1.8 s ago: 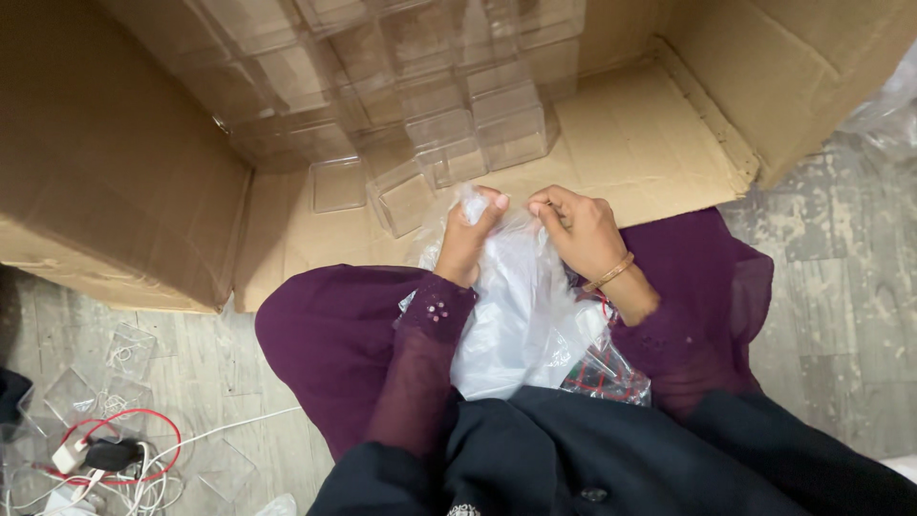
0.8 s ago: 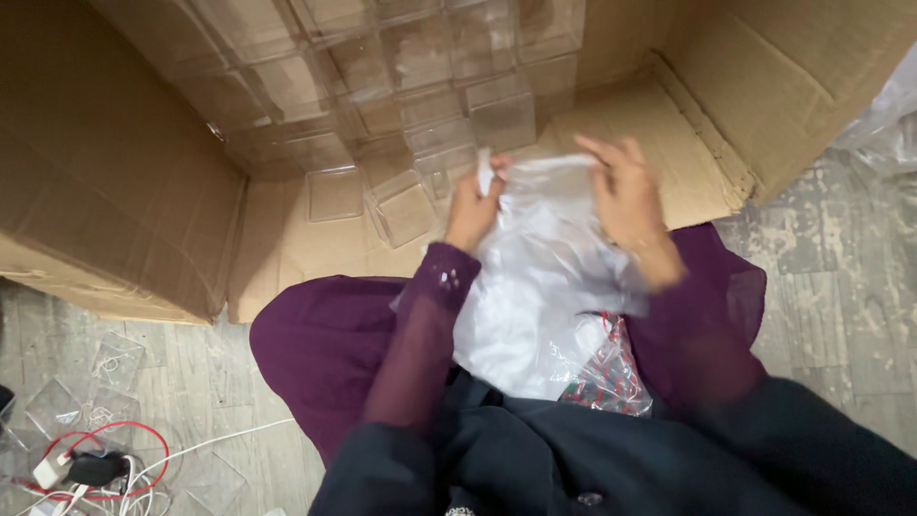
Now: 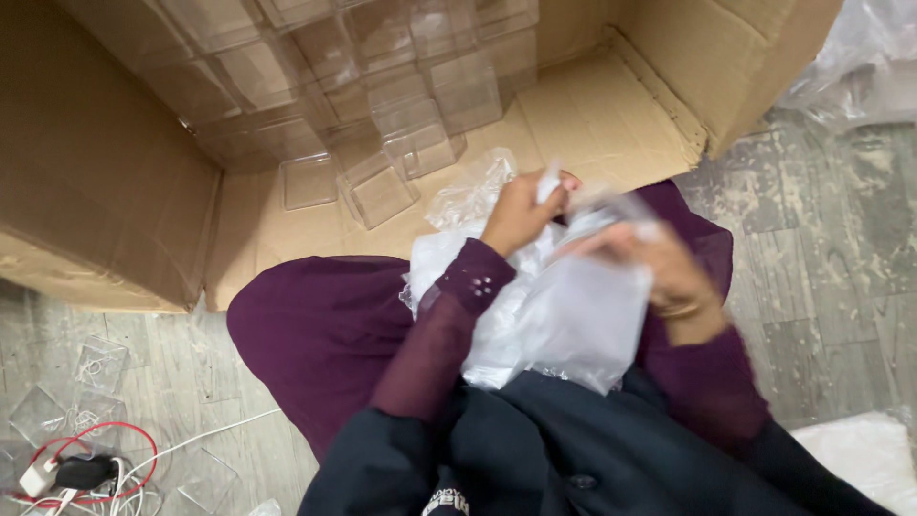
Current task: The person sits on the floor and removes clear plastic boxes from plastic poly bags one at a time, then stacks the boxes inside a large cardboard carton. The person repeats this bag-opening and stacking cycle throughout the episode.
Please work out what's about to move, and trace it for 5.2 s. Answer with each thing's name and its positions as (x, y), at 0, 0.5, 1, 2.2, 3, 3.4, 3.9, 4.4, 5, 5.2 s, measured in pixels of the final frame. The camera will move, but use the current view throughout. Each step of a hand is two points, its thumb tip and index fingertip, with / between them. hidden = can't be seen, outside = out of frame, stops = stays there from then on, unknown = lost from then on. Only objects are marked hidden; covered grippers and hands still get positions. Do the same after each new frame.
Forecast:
bunch of translucent poly bags: (509, 301) (522, 280) (520, 273) (455, 265) (499, 289) (500, 299) (513, 250) (506, 248) (494, 260) (476, 265)
single clear poly bag: (587, 301) (874, 61) (848, 57) hidden hidden hidden hidden hidden hidden hidden
single clear poly bag: hidden hidden hidden (467, 168) (517, 160) (566, 257) (767, 222) (792, 123) stops
clear plastic box: (605, 232) (879, 85) hidden hidden hidden hidden hidden hidden hidden hidden
clear plastic box: (420, 146) (420, 146) (420, 146) (420, 146) (542, 202) (563, 223) (777, 240) hidden hidden hidden
left hand: (564, 184)/(569, 179) (528, 195)/(535, 186) (528, 182)/(519, 175) (420, 162)/(411, 167) (483, 210)/(487, 207) (515, 170)/(517, 158) (459, 147)/(495, 146) (496, 162)/(511, 152) (477, 160)/(486, 167) (438, 142)/(447, 153)
right hand: (634, 230)/(601, 241) outside (651, 158)/(647, 153) (497, 108)/(491, 114) (570, 183)/(564, 176) (573, 204)/(533, 215) (840, 223)/(826, 227) (548, 181)/(557, 147) (512, 152)/(505, 157) (526, 132)/(526, 152)

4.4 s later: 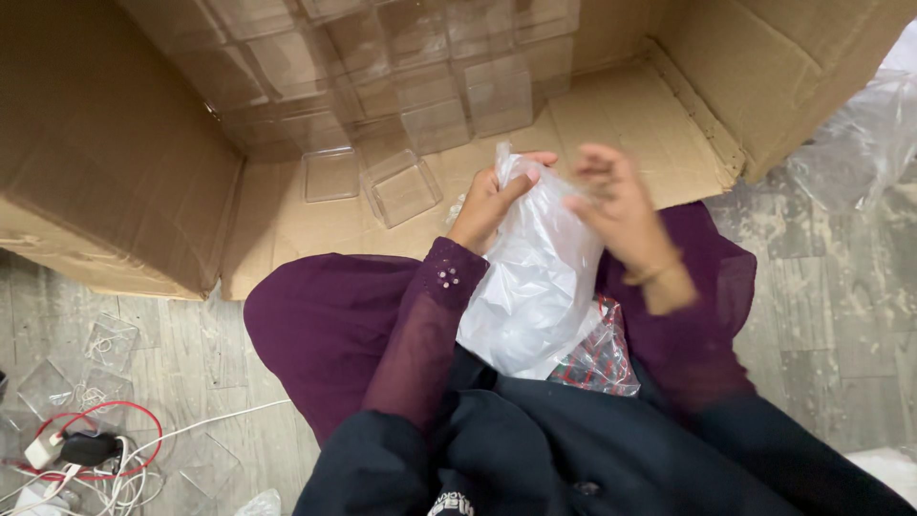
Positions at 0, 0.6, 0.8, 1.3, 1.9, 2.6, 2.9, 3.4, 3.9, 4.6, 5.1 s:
bunch of translucent poly bags: (536, 261) (522, 272) (502, 275) (497, 237) (549, 321) (574, 294) (584, 276) (588, 281) (563, 277) (517, 280) (457, 260)
single clear poly bag: hidden hidden (518, 205) (531, 135) (643, 279) (839, 237) (839, 171) hidden hidden hidden hidden
clear plastic box: (499, 95) (499, 95) (499, 95) (512, 102) (617, 256) (834, 261) (839, 183) hidden hidden hidden hidden
left hand: (533, 174)/(548, 164) (512, 169)/(519, 177) (473, 148)/(480, 159) (476, 102)/(466, 107) (573, 220)/(573, 212) (602, 193)/(607, 181) (604, 196)/(613, 183) (602, 190)/(612, 180) (561, 159)/(575, 164) (522, 174)/(517, 183) (430, 152)/(430, 159)
right hand: (585, 196)/(597, 162) (549, 164)/(541, 168) (565, 143)/(562, 164) (542, 70)/(524, 45) (656, 230)/(655, 223) (905, 257)/(872, 240) (899, 196)/(867, 198) (912, 85)/(908, 87) (593, 194)/(593, 177) (538, 176)/(533, 173) (517, 95)/(510, 104)

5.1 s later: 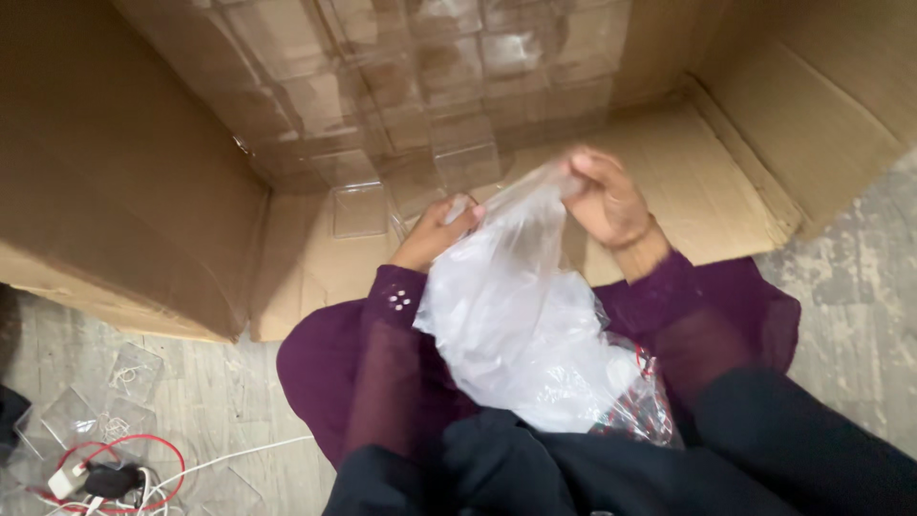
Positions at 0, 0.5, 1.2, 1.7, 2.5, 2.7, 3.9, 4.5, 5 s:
bunch of translucent poly bags: (494, 315) (506, 298) (558, 412) (298, 451) (353, 355) (353, 355) (311, 364) (327, 371) (338, 360)
single clear poly bag: (519, 222) (519, 190) (645, 388) (807, 287) hidden hidden hidden hidden hidden
clear plastic box: (467, 165) (510, 190) (627, 295) (820, 287) hidden hidden hidden hidden hidden
clear plastic box with lid: (418, 218) (418, 218) (418, 218) (418, 218) (417, 209) (443, 225) (464, 233) (466, 244) (475, 254)
left hand: (469, 204)/(468, 209) (472, 190)/(467, 182) (593, 283)/(595, 258) (324, 348)/(309, 315) (423, 298)/(422, 282) (433, 301)/(432, 288) (418, 313)/(395, 255) (455, 329)/(415, 256) (462, 335)/(433, 258)
right hand: (570, 161)/(562, 169) (561, 147)/(548, 149) (687, 326)/(624, 331) (874, 363)/(871, 359) (411, 231)/(400, 210) (423, 238)/(419, 220) (473, 289)/(457, 244) (457, 322)/(439, 268) (462, 342)/(435, 280)

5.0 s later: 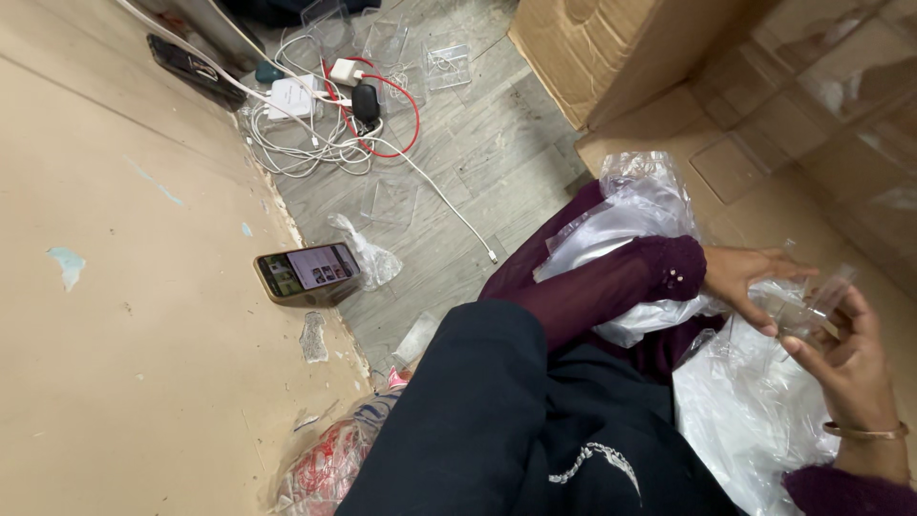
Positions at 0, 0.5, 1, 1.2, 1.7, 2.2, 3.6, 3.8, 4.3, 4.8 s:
bunch of translucent poly bags: (630, 229) (626, 233) (627, 233) (631, 235) (634, 247) (618, 239) (577, 277) (574, 302) (586, 360) (534, 368)
clear plastic box with lid: (805, 304) (792, 310) (787, 315) (787, 317) (792, 322) (751, 322) (733, 304) (712, 300) (679, 317) (625, 287)
left hand: (767, 337)/(816, 269) (766, 338)/(824, 273) (762, 346)/(826, 282) (766, 347)/(829, 282) (786, 345)/(824, 309) (759, 307)/(786, 290) (625, 180)/(641, 152) (650, 211)/(666, 187) (706, 309)/(722, 275) (600, 273)/(618, 218)
right hand: (787, 343)/(831, 286) (775, 358)/(826, 302) (764, 364)/(821, 308) (767, 366)/(818, 309) (773, 358)/(809, 300) (765, 327)/(765, 298) (776, 328)/(764, 270) (755, 323)/(745, 264) (704, 335)/(716, 276) (609, 336)/(668, 300)

